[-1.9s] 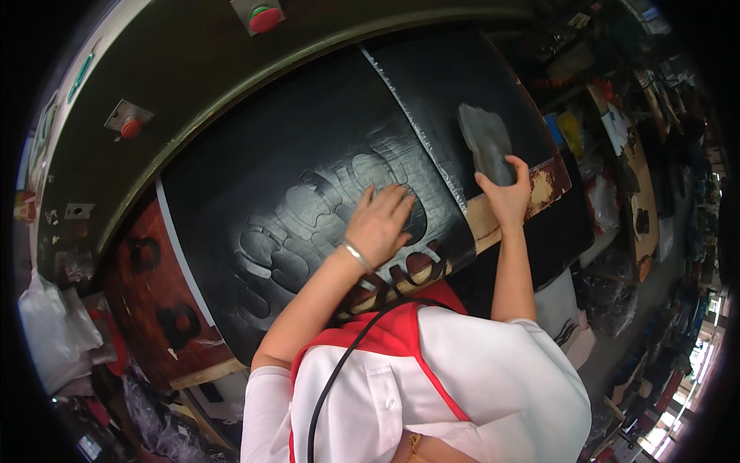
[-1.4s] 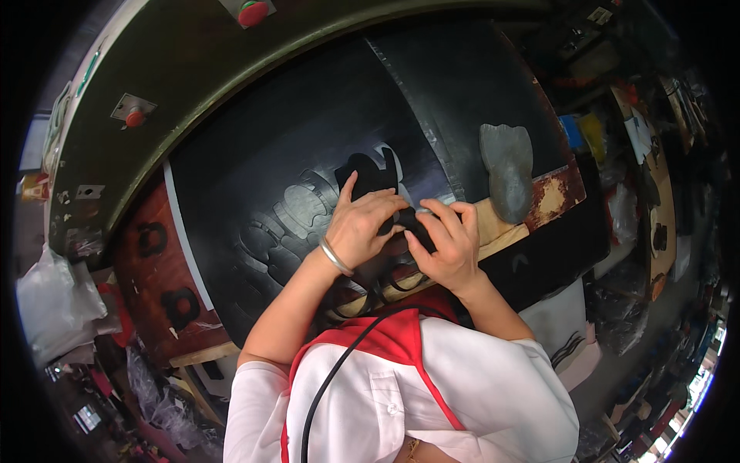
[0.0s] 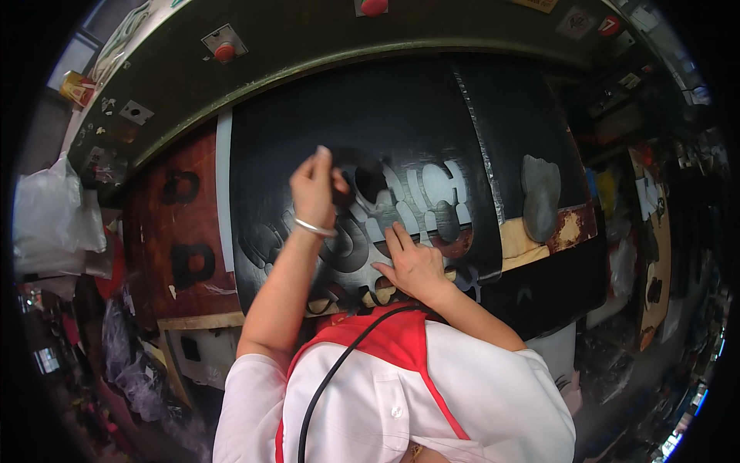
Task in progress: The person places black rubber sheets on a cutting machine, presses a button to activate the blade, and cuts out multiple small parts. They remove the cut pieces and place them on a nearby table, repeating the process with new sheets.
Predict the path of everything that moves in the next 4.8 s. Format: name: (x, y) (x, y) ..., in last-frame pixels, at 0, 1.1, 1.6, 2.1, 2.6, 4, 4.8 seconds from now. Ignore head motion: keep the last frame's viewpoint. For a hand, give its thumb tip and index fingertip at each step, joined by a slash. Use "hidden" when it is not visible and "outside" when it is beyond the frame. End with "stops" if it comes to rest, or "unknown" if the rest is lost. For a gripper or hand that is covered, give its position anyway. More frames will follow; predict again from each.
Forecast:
grey metal cutting die: (540, 197) (540, 197) (540, 197) (540, 197) (540, 197) (272, 174) hidden
black rubber sheet with cutouts: (358, 150) (358, 150) (358, 150) (358, 150) (358, 150) (361, 156) (334, 136)
bunch of black rubber cut pieces: (356, 179) (222, 164) (301, 234) (190, 224) (213, 261) (190, 200) (190, 200)
red-brown wooden sliding table: (358, 197) (358, 197) (358, 197) (358, 197) (358, 197) (358, 197) (304, 145)
left hand: (324, 148)/(335, 163) (152, 181)/(180, 175) (294, 269)/(289, 255) (121, 247)/(133, 243) (212, 246)/(201, 242) (273, 220)/(252, 199) (244, 178)/(231, 176)
right hand: (380, 265)/(390, 232) (335, 275)/(347, 257) (323, 241)/(325, 258) (311, 293)/(297, 262) (488, 187)/(494, 174) (291, 211)/(286, 171) (393, 29)/(396, 33)

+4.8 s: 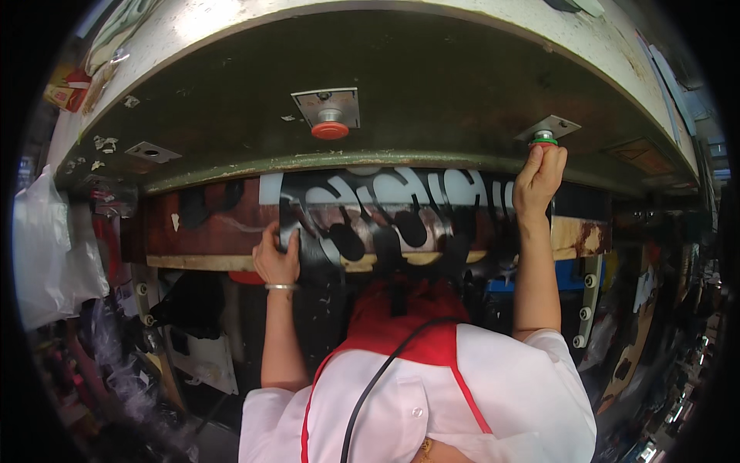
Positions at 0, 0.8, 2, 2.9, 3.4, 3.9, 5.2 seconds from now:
grey metal cutting die: hidden (411, 187) (411, 187) (411, 187) (466, 228) (466, 197) (452, 201)
black rubber sheet with cutouts: (405, 208) (412, 235) (401, 213) (414, 240) (406, 251) (402, 234) (406, 249)
red-brown wooden sliding table: (376, 220) (377, 235) (380, 232) (380, 240) (379, 262) (376, 245) (380, 245)
left hand: (295, 237)/(278, 230) (292, 288)/(286, 290) (286, 237)/(275, 239) (279, 278)/(277, 282) (291, 327)/(290, 328) (282, 274)/(278, 277) (283, 297)/(280, 303)
right hand: (533, 149)/(532, 151) (446, 228)/(472, 198) (522, 139)/(541, 161) (468, 234)/(496, 210) (455, 274)/(492, 232) (508, 175)/(525, 172) (441, 245)/(474, 212)

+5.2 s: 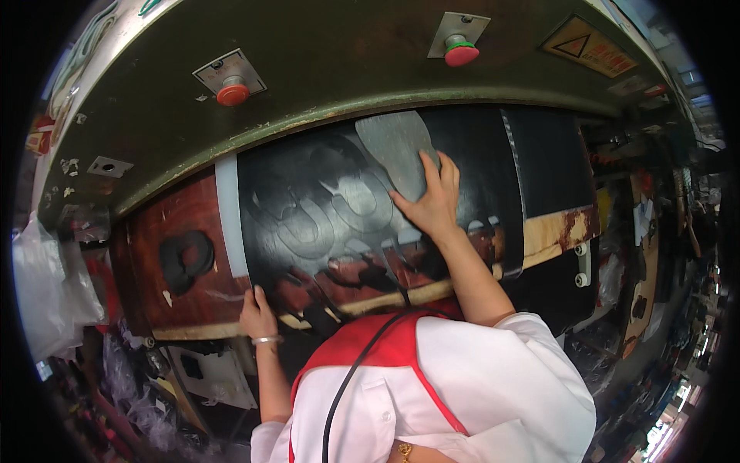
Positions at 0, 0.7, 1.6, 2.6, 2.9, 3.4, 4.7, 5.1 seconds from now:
grey metal cutting die: (399, 150) (463, 154) hidden (509, 182) (417, 183) (302, 199) hidden (294, 163)
black rubber sheet with cutouts: (370, 214) (374, 212) (362, 162) (383, 239) (385, 252) (381, 244) (366, 194) (379, 219)
red-brown wooden sliding table: (358, 226) (360, 229) (358, 191) (352, 237) (343, 241) (333, 240) (348, 208) (342, 227)
left hand: (256, 287)/(257, 295) (258, 299)/(265, 308) (226, 201)/(229, 211) (278, 324)/(278, 327) (290, 334)/(287, 334) (290, 327)/(284, 326) (255, 249)/(253, 253) (273, 294)/(272, 303)
right hand: (398, 198)/(420, 153) (455, 196)/(484, 175) (496, 138)/(499, 142) (520, 220)/(533, 202) (439, 240)/(468, 191) (350, 214)/(330, 170) (441, 179)/(452, 150) (412, 188)/(419, 170)

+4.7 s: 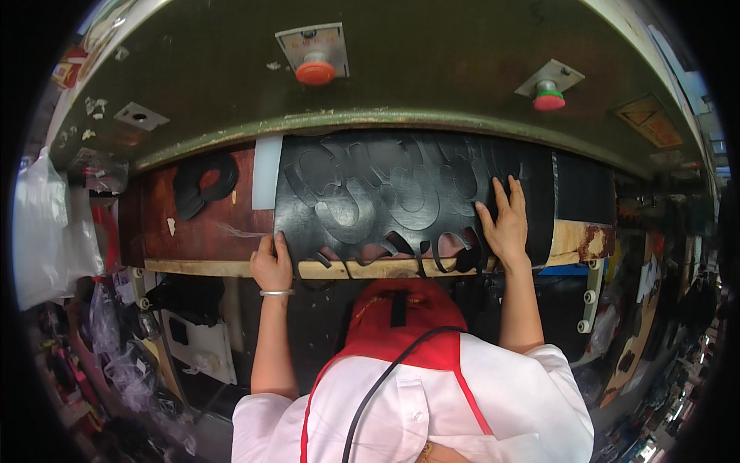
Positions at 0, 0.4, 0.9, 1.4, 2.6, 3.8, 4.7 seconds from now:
grey metal cutting die: hidden (343, 157) (337, 221) (573, 281) (571, 299) stops
black rubber sheet with cutouts: (405, 203) (410, 228) (408, 281) (418, 274) (454, 309) (434, 315) (425, 320)
bunch of black rubber cut pieces: hidden hidden hidden hidden (467, 247) (405, 304) (342, 319)
red-brown wooden sliding table: (376, 208) (368, 224) (361, 247) (386, 231) stops
left hand: (280, 234)/(276, 237) (289, 283)/(286, 291) (297, 339)/(296, 344) (289, 338)/(282, 342) (459, 281)/(461, 264) (418, 331)/(415, 312) (376, 370)/(379, 355)
right hand: (481, 205)/(498, 180) (457, 210)/(468, 195) (359, 247)/(351, 196) (559, 289)/(585, 283) (483, 332)/(477, 341) (446, 342)/(446, 343) (388, 334)/(393, 349)

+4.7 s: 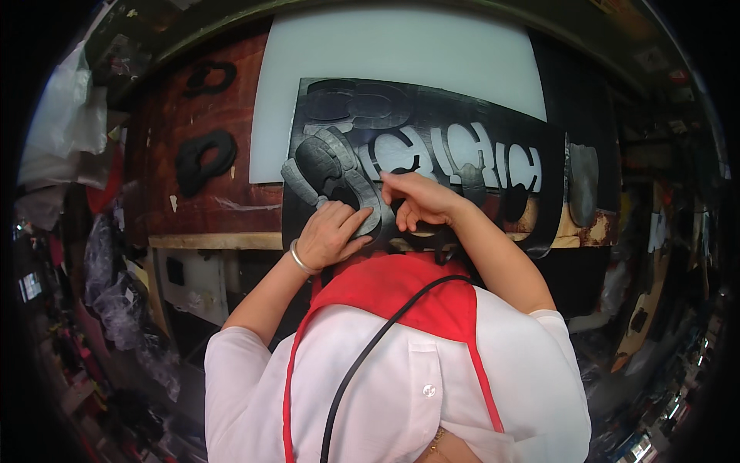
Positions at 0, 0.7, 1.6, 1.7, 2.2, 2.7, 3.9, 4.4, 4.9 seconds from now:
black rubber sheet with cutouts: (422, 162) (418, 161) (413, 169) (414, 170) (437, 172) (417, 187) (425, 149) (337, 187) (233, 328)
bunch of black rubber cut pieces: (333, 176) (154, 121) (259, 83) (336, 107) (347, 122) (146, 115) (200, 161) stops
left hand: (368, 237)/(371, 210) (106, 129)/(114, 135) (306, 83)/(289, 55) (397, 127)/(379, 91) (351, 133)/(356, 123) (83, 146)/(108, 140) (323, 185)/(298, 164) (261, 330)/(263, 327) outside
right hand: (380, 175)/(388, 205) (408, 177)/(416, 179) (390, 127)/(390, 114) (392, 123)/(383, 110) (381, 141)/(392, 116) (379, 177)/(376, 142) (581, 186)/(579, 190) (463, 120)/(460, 117) (270, 355)/(270, 353)

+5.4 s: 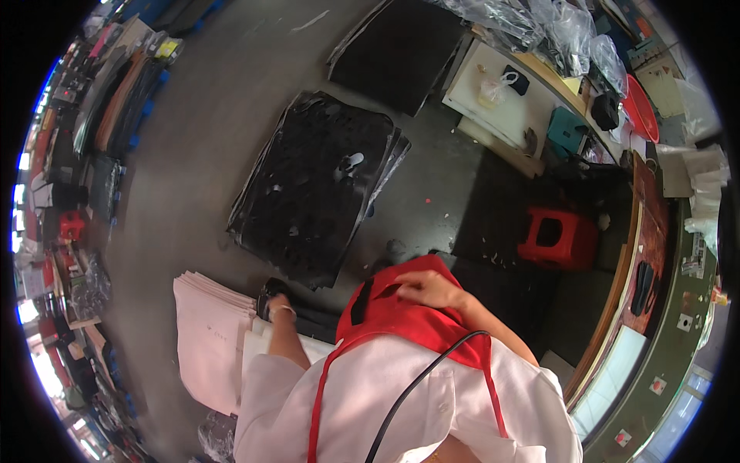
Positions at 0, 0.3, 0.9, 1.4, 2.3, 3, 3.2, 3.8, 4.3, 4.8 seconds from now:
uncut black rubber sheet: (395, 52) (395, 52) (395, 52) (405, 71) (396, 31) (421, 1) outside (353, 18) (431, 115) (505, 176)
left hand: (285, 304)/(280, 300) (338, 251)/(339, 251) (388, 138)/(389, 141) (406, 128)/(400, 133) (402, 72)/(401, 79) (413, 2)/(410, 9) outside outside (464, 86)/(456, 73) (405, 216)/(423, 212)
right hand: (403, 291)/(398, 281) (445, 246)/(446, 235) (482, 204)/(485, 196) (500, 214)/(511, 210) (493, 191)/(501, 195) (501, 173)/(503, 186) (503, 166)/(504, 175) (497, 183)/(497, 186) (501, 220)/(506, 220) (493, 262)/(520, 256)

